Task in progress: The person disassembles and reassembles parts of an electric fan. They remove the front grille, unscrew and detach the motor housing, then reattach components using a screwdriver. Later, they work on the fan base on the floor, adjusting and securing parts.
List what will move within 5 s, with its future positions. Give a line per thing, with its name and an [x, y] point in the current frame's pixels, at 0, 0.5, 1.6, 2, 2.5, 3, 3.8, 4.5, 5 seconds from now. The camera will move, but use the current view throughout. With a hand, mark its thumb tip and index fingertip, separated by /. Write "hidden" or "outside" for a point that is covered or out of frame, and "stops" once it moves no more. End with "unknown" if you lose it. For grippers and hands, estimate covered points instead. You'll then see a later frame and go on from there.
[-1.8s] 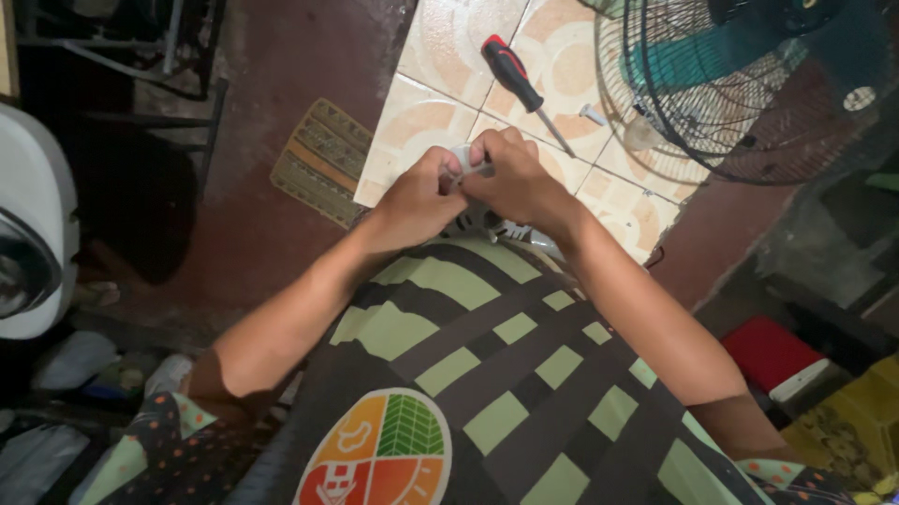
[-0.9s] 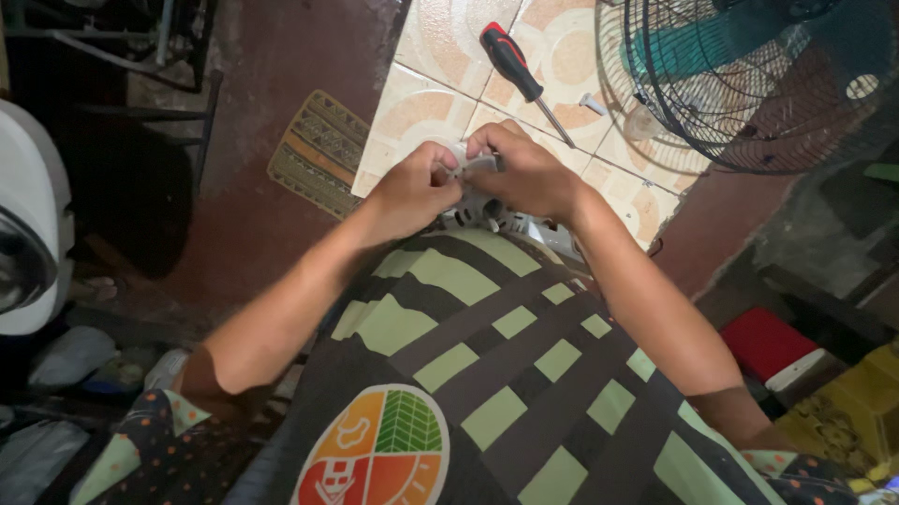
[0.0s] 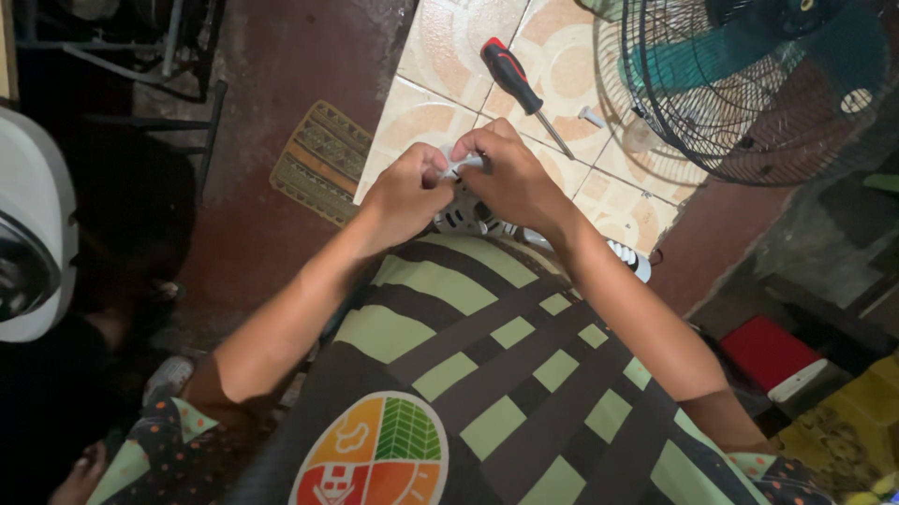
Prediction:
left hand: [449, 186]/[443, 171] [438, 173]/[433, 157] [432, 193]/[423, 177] [450, 173]/[453, 150] [452, 185]/[448, 157] [453, 180]/[445, 157] [455, 186]/[441, 164] stops
right hand: [467, 174]/[457, 156] [451, 160]/[446, 142] [470, 176]/[475, 165] [467, 175]/[469, 162] [461, 180]/[467, 170] [465, 185]/[460, 169] [462, 169]/[462, 174] stops

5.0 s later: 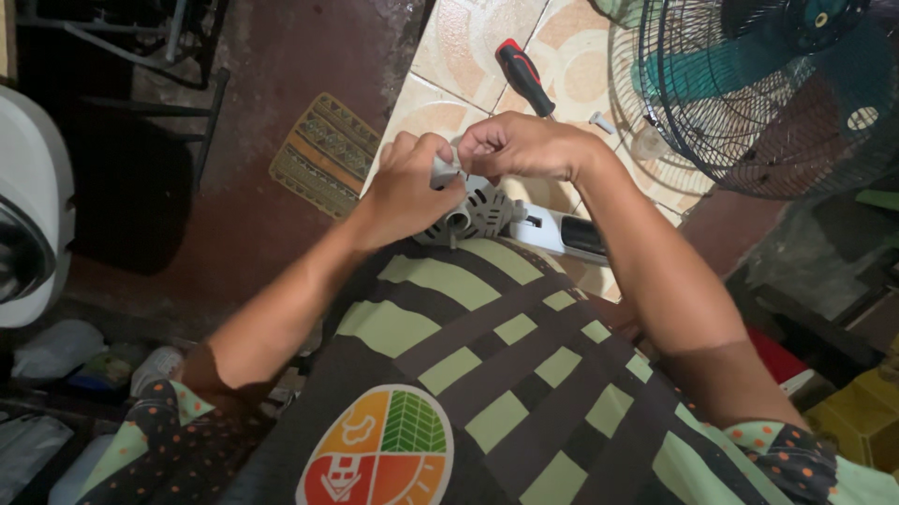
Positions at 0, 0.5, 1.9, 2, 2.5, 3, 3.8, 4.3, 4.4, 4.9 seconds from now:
white fan motor and stand assembly: [482, 212] [476, 205] [473, 206] [473, 207] [472, 207] [473, 209] [463, 213] [452, 214] stops
left hand: [458, 184]/[447, 155] [444, 173]/[433, 153] [435, 175]/[427, 155] [438, 177]/[428, 156] [440, 177]/[428, 155] [440, 178]/[428, 158] [435, 178]/[422, 158] [432, 179]/[421, 155] [431, 180]/[421, 158] [431, 172]/[421, 156]
right hand: [466, 168]/[466, 171] [451, 162]/[448, 160] [448, 163]/[447, 162] [446, 164]/[449, 161] [446, 163]/[445, 164] [447, 167]/[445, 166] [441, 175]/[441, 156] stops

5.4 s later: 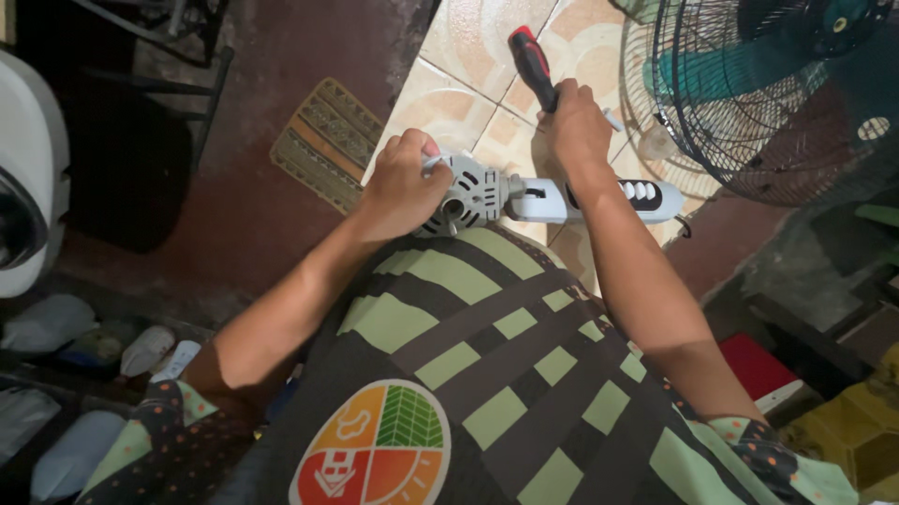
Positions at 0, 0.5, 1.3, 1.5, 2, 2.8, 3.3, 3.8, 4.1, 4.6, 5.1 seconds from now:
red and black screwdriver: [545, 93] [485, 56] [501, 65] [495, 61] [502, 60] [498, 52] [504, 55] [485, 61] [518, 65] [505, 74] [519, 60]
right hand: [538, 114]/[560, 89] [468, 81]/[465, 65] [477, 87]/[481, 80] [471, 87]/[474, 77] [464, 99]/[458, 126] [464, 92]/[457, 119] [469, 92]/[462, 116] [455, 108]/[454, 133] [478, 94]/[467, 120] [464, 100]/[458, 125] [479, 91]/[467, 117]

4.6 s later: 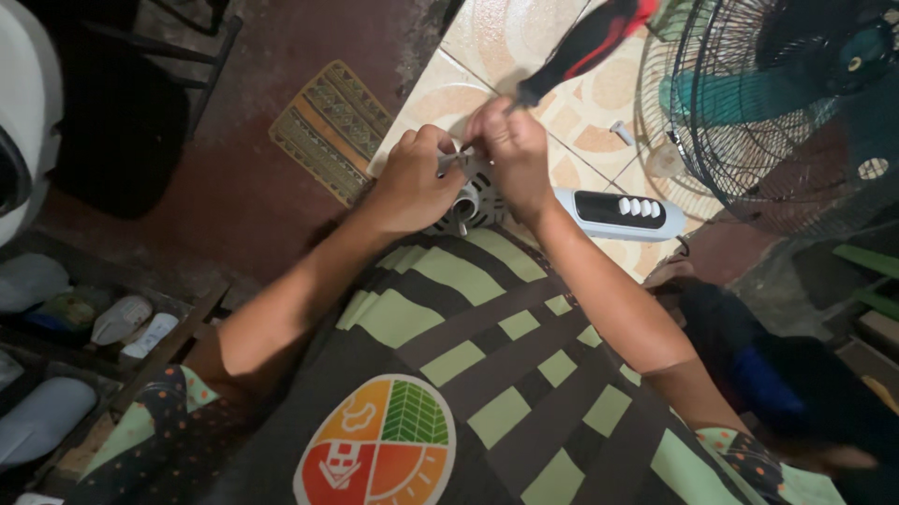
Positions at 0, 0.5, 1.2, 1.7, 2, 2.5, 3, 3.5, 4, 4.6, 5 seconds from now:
red and black screwdriver: [537, 86] [553, 73] [548, 79] [554, 74] [552, 74] [523, 78] [555, 86] [555, 77] [552, 76] [544, 72] [539, 67]
right hand: [491, 106]/[480, 130] [508, 98]/[491, 123] [499, 105]/[487, 129] [506, 99]/[490, 125] [507, 100]/[491, 126] [481, 118]/[476, 142] [505, 110]/[489, 130] [508, 103]/[491, 126] [504, 103]/[489, 126] [495, 106]/[482, 128] [492, 104]/[482, 129]

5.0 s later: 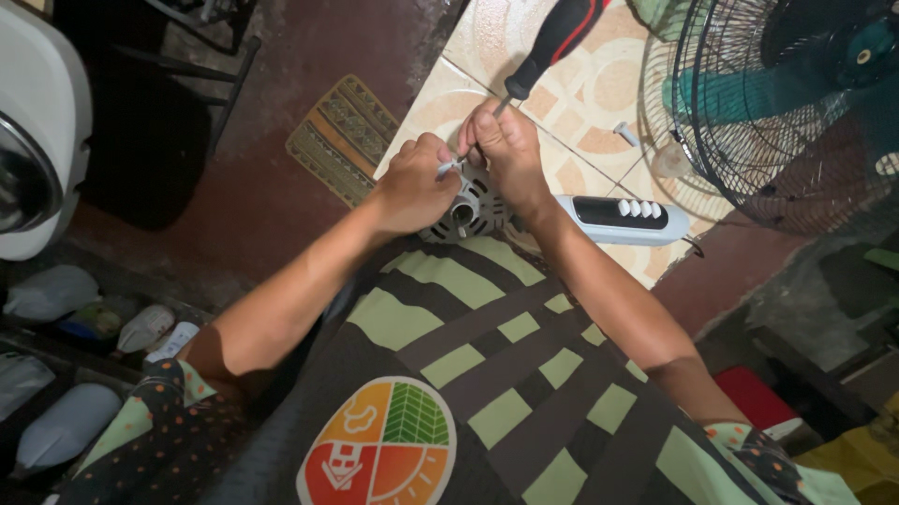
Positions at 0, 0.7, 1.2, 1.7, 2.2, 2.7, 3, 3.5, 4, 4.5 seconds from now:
red and black screwdriver: [525, 76] [517, 36] [524, 95] [532, 96] stops
left hand: [452, 174]/[440, 156] [455, 170]/[447, 150] [458, 166]/[449, 150] [455, 170]/[448, 148] [459, 173]/[446, 148] [471, 199]/[447, 158] [469, 197]/[445, 173] [468, 197]/[449, 185] [460, 180]/[447, 180] [455, 182]/[448, 183]
right hand: [483, 112]/[475, 137] [508, 80]/[517, 96] [546, 128]/[562, 121] [466, 181]/[456, 153] [479, 170]/[475, 165] [470, 179]/[466, 175] [475, 182]/[468, 181] [471, 183]/[464, 181] [480, 177]/[473, 174] [478, 178]/[478, 180]

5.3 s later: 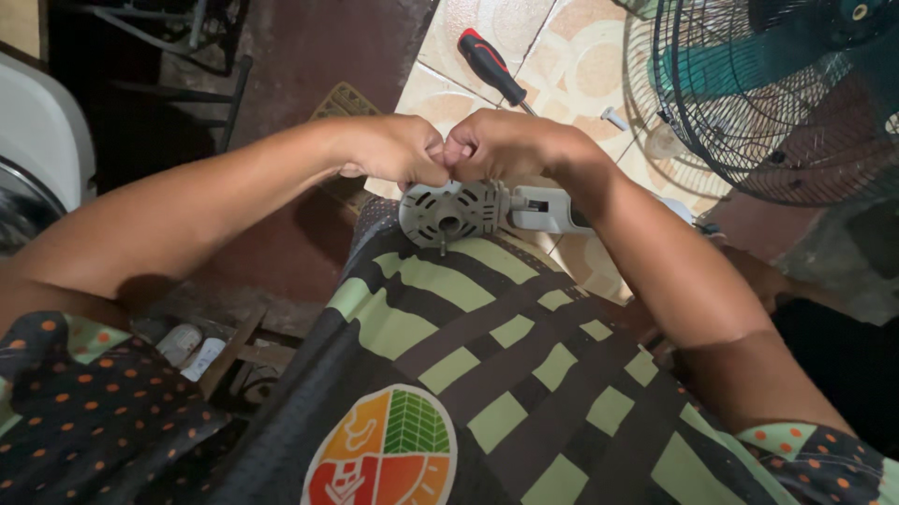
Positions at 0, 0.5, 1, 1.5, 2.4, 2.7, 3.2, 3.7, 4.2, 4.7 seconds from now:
white fan motor and stand assembly: [475, 210] [478, 208] [477, 207] [477, 201] [501, 175] [489, 174] [517, 177] [527, 176] [584, 176] [584, 176]
red and black screwdriver: [508, 88] [508, 88] [508, 88] [508, 88] [508, 88] [508, 88] [504, 74] [544, 103] [577, 118] [583, 115]
left hand: [442, 184]/[432, 187] [444, 181]/[428, 181] [451, 189]/[444, 152] [458, 178]/[441, 144] [447, 94]/[442, 91] [447, 90]/[433, 96] [481, 99]/[495, 77] [501, 96]/[526, 58] [557, 132]/[531, 144] [583, 115]/[579, 131]
right hand: [460, 175]/[461, 176] [460, 164]/[461, 164] [464, 185]/[464, 150] [467, 174]/[468, 146] [525, 126]/[517, 122] [508, 114]/[508, 122] [510, 90]/[517, 74] [540, 125]/[553, 109] [587, 142]/[593, 116] [655, 181]/[655, 161]

